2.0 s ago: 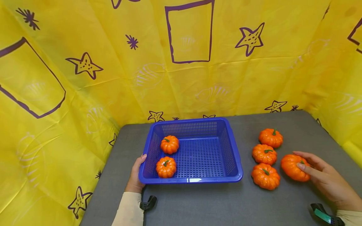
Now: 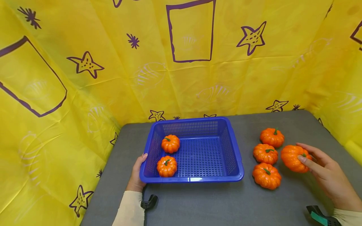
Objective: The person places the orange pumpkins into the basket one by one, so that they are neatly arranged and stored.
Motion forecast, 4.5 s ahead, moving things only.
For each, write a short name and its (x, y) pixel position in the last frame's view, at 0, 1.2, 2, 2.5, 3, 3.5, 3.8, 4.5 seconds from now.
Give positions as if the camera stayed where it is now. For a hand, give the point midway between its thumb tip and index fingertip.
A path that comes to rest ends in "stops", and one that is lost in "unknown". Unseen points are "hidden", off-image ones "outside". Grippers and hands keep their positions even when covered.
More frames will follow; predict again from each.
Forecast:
small orange pumpkin: (296, 158) (281, 153) (267, 152) (259, 151) (253, 149) (244, 144) (238, 142) (221, 133)
right hand: (299, 152) (284, 147) (269, 147) (260, 145) (254, 142) (244, 138) (239, 134) (219, 126)

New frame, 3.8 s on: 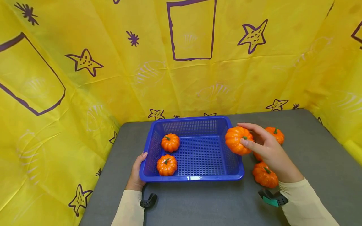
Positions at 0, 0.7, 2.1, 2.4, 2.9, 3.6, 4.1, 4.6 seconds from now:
small orange pumpkin: (239, 141) (222, 132) (200, 122) (194, 122) (189, 123) (187, 136) (188, 140) (188, 140)
right hand: (239, 133) (220, 125) (198, 116) (191, 116) (185, 117) (181, 132) (184, 135) (185, 135)

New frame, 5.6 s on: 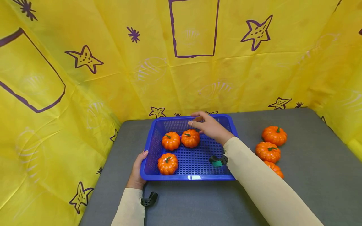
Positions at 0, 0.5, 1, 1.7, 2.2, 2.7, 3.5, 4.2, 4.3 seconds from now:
right hand: (187, 119) (194, 109) (203, 110) (221, 109) (233, 112) (252, 111) (287, 115) (287, 126) (285, 127)

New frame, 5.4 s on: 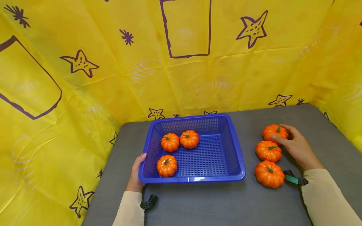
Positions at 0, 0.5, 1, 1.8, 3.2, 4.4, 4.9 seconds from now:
small orange pumpkin: (275, 134) (282, 133) (286, 130) (283, 124) (253, 129) (220, 144) (203, 150)
right hand: (277, 130) (282, 128) (286, 126) (286, 121) (253, 126) (218, 142) (200, 148)

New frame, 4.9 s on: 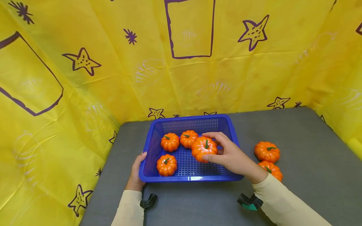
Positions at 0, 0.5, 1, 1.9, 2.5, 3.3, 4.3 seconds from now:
small orange pumpkin: (204, 149) (191, 156) (187, 163) stops
right hand: (201, 147) (187, 153) (182, 162) (184, 162) (186, 153) (204, 141) (232, 133)

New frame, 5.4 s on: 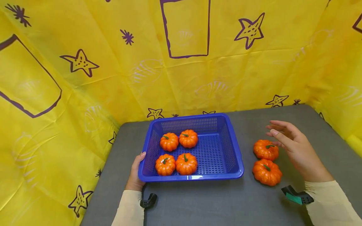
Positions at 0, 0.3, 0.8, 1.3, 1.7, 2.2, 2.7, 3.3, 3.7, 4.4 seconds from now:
small orange pumpkin: (266, 150) (266, 150) (266, 150) (266, 150) (265, 150) (266, 149) (269, 145) (270, 143) (269, 141) (264, 140)
right hand: (270, 129) (276, 130) (276, 135) (267, 141) (264, 144) (266, 142) (270, 139) (272, 137) (270, 135) (266, 134)

